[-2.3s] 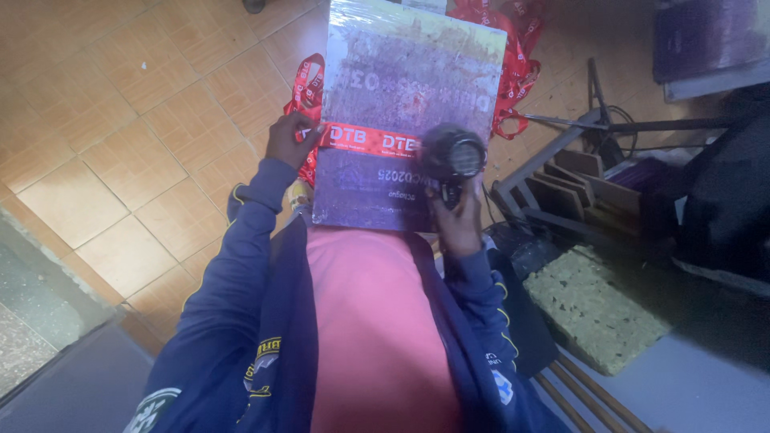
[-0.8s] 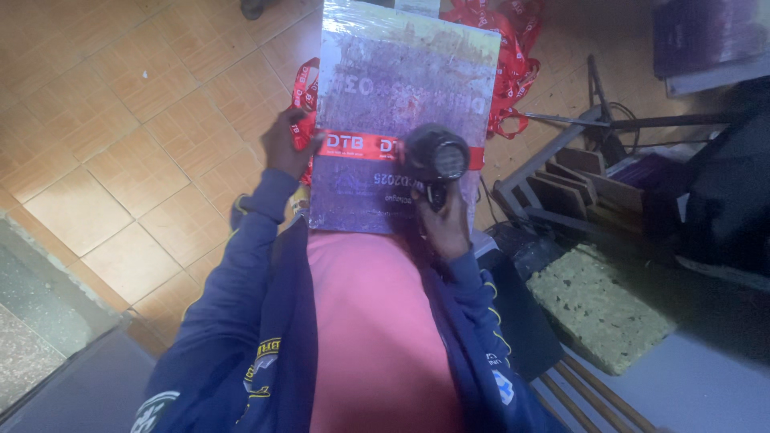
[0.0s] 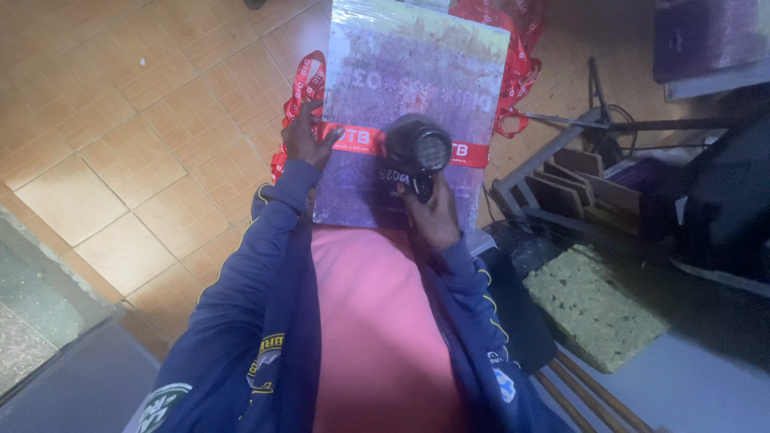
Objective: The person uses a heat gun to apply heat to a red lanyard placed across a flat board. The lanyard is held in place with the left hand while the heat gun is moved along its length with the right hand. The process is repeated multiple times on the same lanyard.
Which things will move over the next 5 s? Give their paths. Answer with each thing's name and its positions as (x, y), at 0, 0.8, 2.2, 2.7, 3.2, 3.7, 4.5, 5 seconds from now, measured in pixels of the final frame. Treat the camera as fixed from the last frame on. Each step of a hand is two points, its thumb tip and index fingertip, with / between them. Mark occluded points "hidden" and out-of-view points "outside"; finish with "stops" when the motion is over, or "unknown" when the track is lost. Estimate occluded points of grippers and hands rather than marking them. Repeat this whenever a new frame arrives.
black heat gun: (417, 150) (420, 164) (470, 162) (458, 155) (453, 151) (446, 148) (463, 157) (442, 164)
left hand: (340, 131)/(320, 104) (335, 132)/(321, 103) (273, 115)/(262, 117) (337, 132)/(316, 104) stops
right hand: (402, 182)/(415, 173) (403, 199)/(417, 180) (447, 189)/(461, 180) (435, 190)/(452, 170) (429, 181)/(450, 162) (420, 182)/(441, 155) (437, 183)/(457, 168) (421, 196)/(436, 183)

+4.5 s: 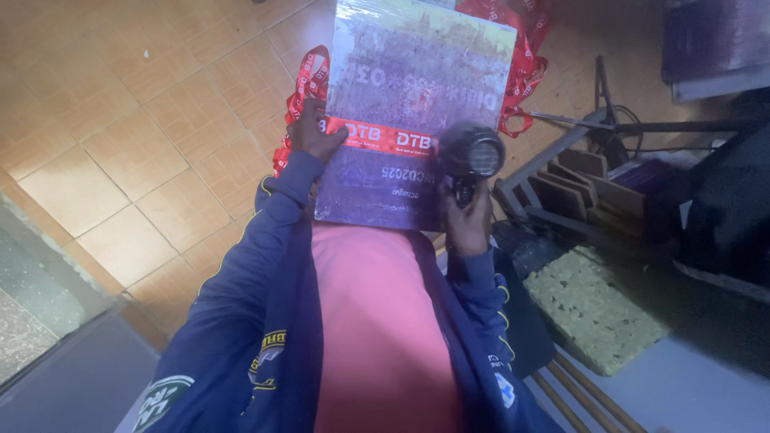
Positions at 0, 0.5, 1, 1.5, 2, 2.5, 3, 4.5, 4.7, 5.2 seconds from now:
black heat gun: (469, 156) (447, 163) (453, 157) (406, 144) (487, 159) (455, 159) (479, 155) (432, 161) (400, 145) (398, 148)
red DTB lanyard: (390, 140) (391, 138) (389, 137) (358, 132) (373, 141) (387, 143) (388, 143) (378, 140) (353, 137) (350, 136)
left hand: (347, 129)/(324, 105) (346, 128)/(324, 104) (328, 113)/(318, 117) (321, 111)/(310, 107) (279, 111)/(273, 107) (340, 130)/(322, 105) (322, 127)/(306, 126) (254, 89)/(284, 102) (255, 90)/(287, 103) (281, 107)/(288, 111)
right hand: (442, 182)/(463, 168) (426, 195)/(441, 182) (431, 183)/(446, 170) (390, 184)/(405, 165) (455, 187)/(478, 170) (431, 188)/(450, 168) (449, 184)/(473, 170) (414, 195)/(433, 175) (389, 181)/(402, 167) (383, 190)/(399, 168)

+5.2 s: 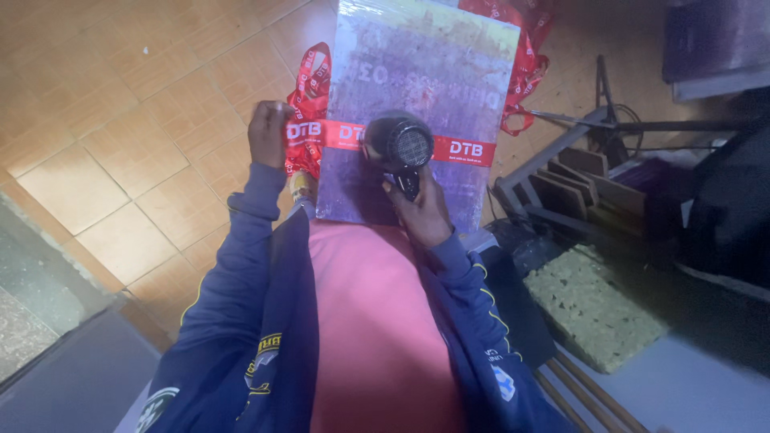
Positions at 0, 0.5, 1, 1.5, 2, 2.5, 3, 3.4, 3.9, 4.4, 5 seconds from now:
black heat gun: (399, 147) (492, 159) (464, 164) (397, 141) (435, 151) (475, 161) (479, 156) (429, 161) (480, 157) stops
red DTB lanyard: (351, 135) (393, 144) (394, 142) (351, 135) (384, 142) (389, 145) (386, 145) (366, 140) (392, 139) (386, 137) (387, 135)
left hand: (282, 105)/(289, 110) (387, 167)/(378, 129) (375, 177)/(373, 136) (351, 180)/(344, 139) (350, 173)/(343, 139) (345, 134)/(317, 94) (333, 133)/(311, 134) (347, 135)/(334, 128) (346, 124)/(332, 122) (331, 124)/(320, 117) (310, 116)/(308, 112)
right hand: (384, 188)/(400, 166) (450, 186)/(478, 165) (436, 191)/(454, 176) (387, 184)/(403, 160) (416, 191)/(435, 172) (450, 191)/(474, 172) (456, 195)/(471, 176) (399, 196)/(408, 186) (450, 185)/(456, 187) (454, 189)/(464, 183) (448, 184)/(466, 169)

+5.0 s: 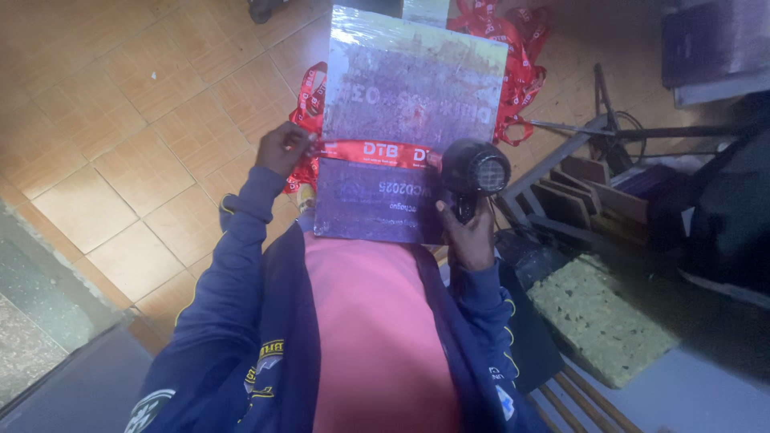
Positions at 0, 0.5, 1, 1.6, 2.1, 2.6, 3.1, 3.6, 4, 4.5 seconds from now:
black heat gun: (474, 172) (444, 169) (443, 172) (452, 168) (473, 165) (419, 168) (425, 168) (443, 169) (449, 158) (454, 163)
red DTB lanyard: (383, 153) (379, 155) (386, 153) (387, 153) (388, 153) (373, 150) (367, 149) (383, 152) stops
left hand: (308, 136)/(305, 133) (320, 149)/(315, 142) (332, 141)/(315, 134) (333, 140)/(317, 127) (330, 137)/(317, 131) (329, 137)/(316, 133) (323, 118)/(318, 120) (315, 118)/(311, 127) stops
right hand: (441, 200)/(459, 185) (418, 208)/(428, 198) (419, 204)/(431, 198) (420, 201)/(433, 191) (444, 194)/(464, 182) (405, 203)/(416, 195) (402, 205)/(410, 200) (415, 204)/(424, 199) (421, 190)/(431, 184) (427, 191)/(444, 178)

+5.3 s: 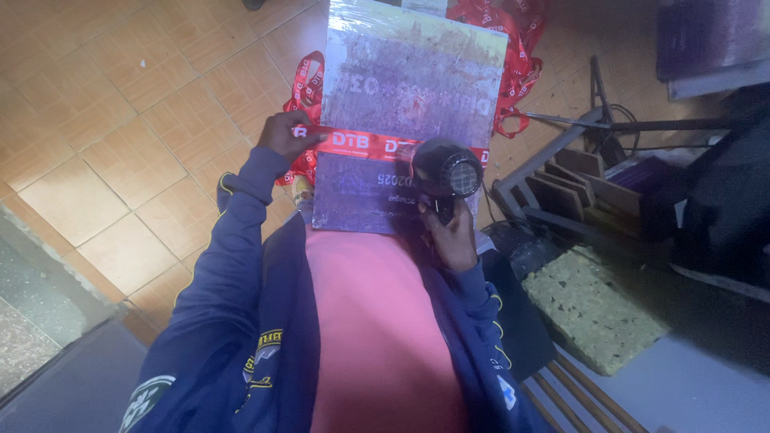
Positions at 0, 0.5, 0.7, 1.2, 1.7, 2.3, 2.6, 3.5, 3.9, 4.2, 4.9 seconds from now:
black heat gun: (446, 173) (442, 169) (446, 167) (381, 150) (420, 162) (460, 174) (458, 164) (446, 152) (457, 158) (456, 164) (408, 160)
red DTB lanyard: (379, 146) (375, 144) (376, 147) (333, 142) (369, 145) (382, 145) (382, 142) (384, 142) (386, 144) (388, 147) (362, 141)
left hand: (326, 137)/(312, 129) (331, 133)/(315, 126) (329, 133)/(314, 126) (300, 112)/(302, 128) (313, 130)/(308, 132) (303, 122)/(297, 120) (322, 131)/(312, 124) (329, 129)/(313, 124) (362, 163)/(350, 129) (377, 175)/(369, 134) (330, 136)/(306, 99)
right hand: (417, 207)/(428, 201) (416, 205)/(425, 194) (418, 198)/(427, 194) (369, 190)/(381, 181) (405, 199)/(415, 191) (435, 201)/(446, 196) (427, 197)/(439, 182) (416, 187)/(429, 170) (427, 192)/(440, 178) (430, 191)/(441, 186) (391, 189)/(401, 184)

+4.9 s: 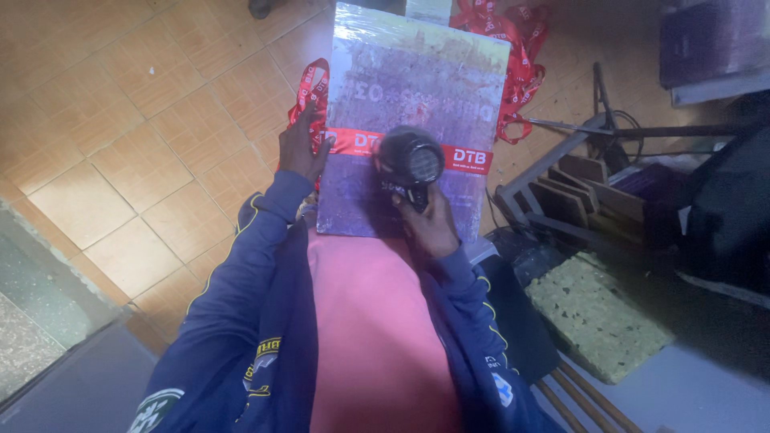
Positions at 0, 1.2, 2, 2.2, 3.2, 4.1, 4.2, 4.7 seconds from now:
black heat gun: (410, 161) (442, 162) (460, 170) (472, 173) (458, 164) (461, 158) (474, 160) (460, 159)
red DTB lanyard: (365, 143) (382, 145) (387, 148) stops
left hand: (333, 138)/(310, 102) (329, 136)/(312, 133) (329, 138)/(312, 138) (328, 137)/(312, 138) (313, 138)/(304, 120) (335, 140)/(322, 125) stops
right hand: (393, 190)/(403, 185) (415, 196)/(426, 189) (434, 200)/(450, 187) (445, 205)/(464, 193) (430, 195)/(441, 192) (432, 191)/(444, 183) (450, 187)/(461, 183) (431, 192)/(453, 177)

